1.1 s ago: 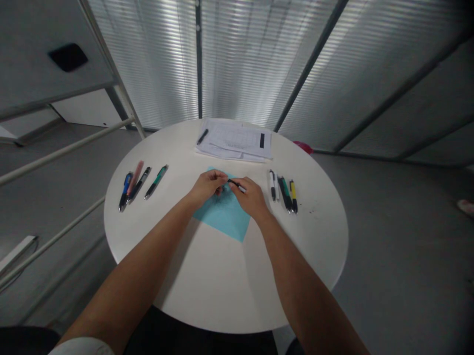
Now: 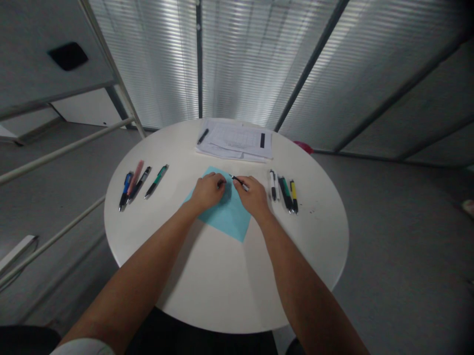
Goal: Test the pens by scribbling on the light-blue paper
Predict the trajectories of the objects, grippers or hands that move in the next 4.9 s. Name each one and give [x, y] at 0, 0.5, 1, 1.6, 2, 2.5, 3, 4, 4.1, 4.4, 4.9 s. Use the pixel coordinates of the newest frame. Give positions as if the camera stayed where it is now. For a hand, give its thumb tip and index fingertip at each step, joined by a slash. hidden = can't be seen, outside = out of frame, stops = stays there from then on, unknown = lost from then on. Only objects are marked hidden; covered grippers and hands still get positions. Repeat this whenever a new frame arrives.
left hand: [223, 185]/[226, 184] [226, 174]/[225, 176] [227, 178]/[226, 178] [230, 179]/[226, 183] [232, 180]/[230, 182] [233, 179]/[228, 181] [232, 179]/[228, 174] [228, 178]/[228, 174] stops

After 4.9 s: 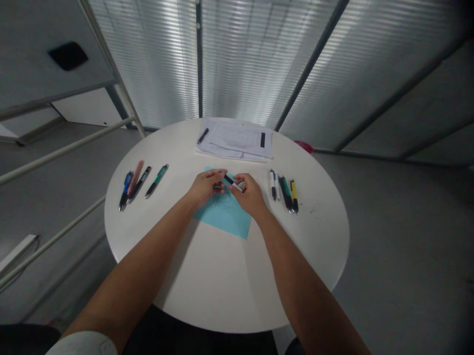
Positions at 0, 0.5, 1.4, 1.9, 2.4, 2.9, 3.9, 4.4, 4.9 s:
white pen with black grip: [236, 184] [236, 182] [233, 183] [232, 180] [232, 177] [252, 176] [256, 184] [259, 180] [253, 183]
left hand: [226, 174]/[227, 172] [226, 173]/[228, 173] [223, 172]/[224, 172] [218, 169]/[220, 169] [218, 167]/[217, 168] [234, 182]/[231, 185] [217, 171]/[216, 171] [210, 169]/[211, 170] [213, 171]/[213, 171]
right hand: [231, 185]/[233, 179] [233, 182]/[231, 178] [237, 180]/[232, 178] [237, 180]/[235, 178] [237, 178]/[238, 176] [279, 166]/[255, 172] [279, 163]/[265, 179] [247, 174]/[252, 176] [241, 180]/[240, 187]

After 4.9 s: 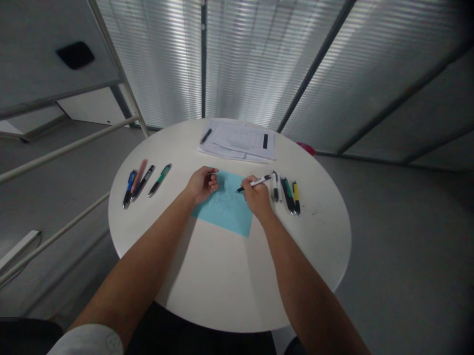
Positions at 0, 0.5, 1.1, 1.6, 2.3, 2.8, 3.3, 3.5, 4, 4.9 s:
white pen with black grip: [255, 183] [259, 185] [265, 186] [255, 186] [266, 180] [269, 180] [270, 182] [270, 182] [271, 182] [273, 188]
left hand: [215, 171]/[216, 171] [215, 171]/[216, 171] [215, 171]/[216, 171] [215, 172]/[216, 172] [219, 178]/[219, 178] [218, 191]/[218, 191] [218, 192]/[220, 192] [219, 192]/[219, 191] [216, 192]/[220, 192] [214, 189]/[218, 194]

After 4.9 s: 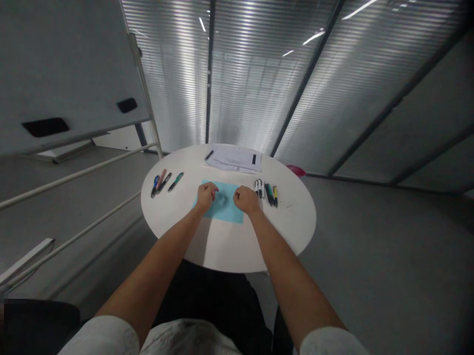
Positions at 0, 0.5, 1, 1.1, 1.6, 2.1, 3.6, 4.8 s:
teal pen with black grip: [176, 181] [176, 181] [177, 181] [178, 181] [189, 183] [191, 187] [224, 193] [223, 195]
left hand: [214, 188]/[217, 192] [189, 188]/[185, 183] [187, 188]/[184, 187] [187, 188]/[184, 186] [186, 187]/[185, 185] [191, 188]/[190, 188] [211, 193]/[210, 194] [208, 192]/[207, 190]
right hand: [237, 195]/[236, 197] [237, 195]/[236, 197] [239, 194]/[238, 196] [239, 194]/[238, 196] [239, 193]/[238, 195] [249, 192]/[243, 195] [240, 192]/[236, 191] [236, 189]/[235, 191]

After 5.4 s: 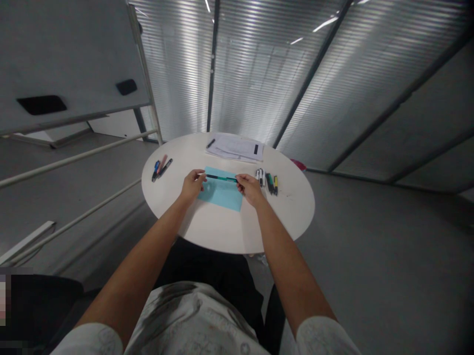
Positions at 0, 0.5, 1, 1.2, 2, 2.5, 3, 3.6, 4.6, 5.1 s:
left hand: [207, 174]/[206, 173] [209, 177]/[207, 177] [209, 177]/[208, 177] [210, 178]/[209, 178] [209, 178]/[208, 182] [210, 180]/[207, 184] [209, 178]/[208, 179] [210, 179]/[208, 182] [206, 175]/[202, 182] [207, 175]/[203, 181]
right hand: [237, 178]/[236, 178] [237, 178]/[237, 178] [237, 178]/[235, 178] [236, 177]/[234, 179] [233, 183]/[233, 180] [234, 183]/[236, 185] [233, 178]/[233, 182] [234, 177]/[231, 182] [228, 184]/[225, 181] [234, 179]/[232, 182]

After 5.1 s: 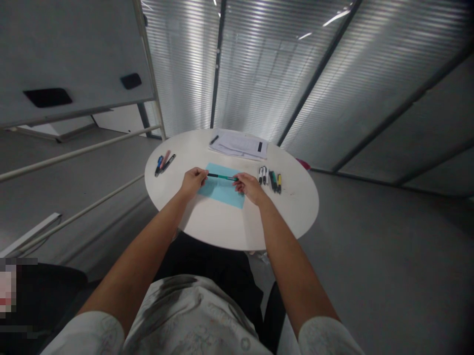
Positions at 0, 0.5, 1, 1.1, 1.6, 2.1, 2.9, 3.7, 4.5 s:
teal pen with black grip: [223, 177] [223, 175] [223, 178] [223, 176] [223, 178] [223, 175] [223, 178] [225, 177] [239, 171]
right hand: [236, 175]/[234, 178] [237, 173]/[234, 177] [239, 171]/[234, 177] [238, 172]/[233, 178] [234, 178]/[233, 177] [234, 181]/[234, 174] [233, 176]/[231, 178] [235, 176]/[236, 177] [252, 165]/[251, 169]

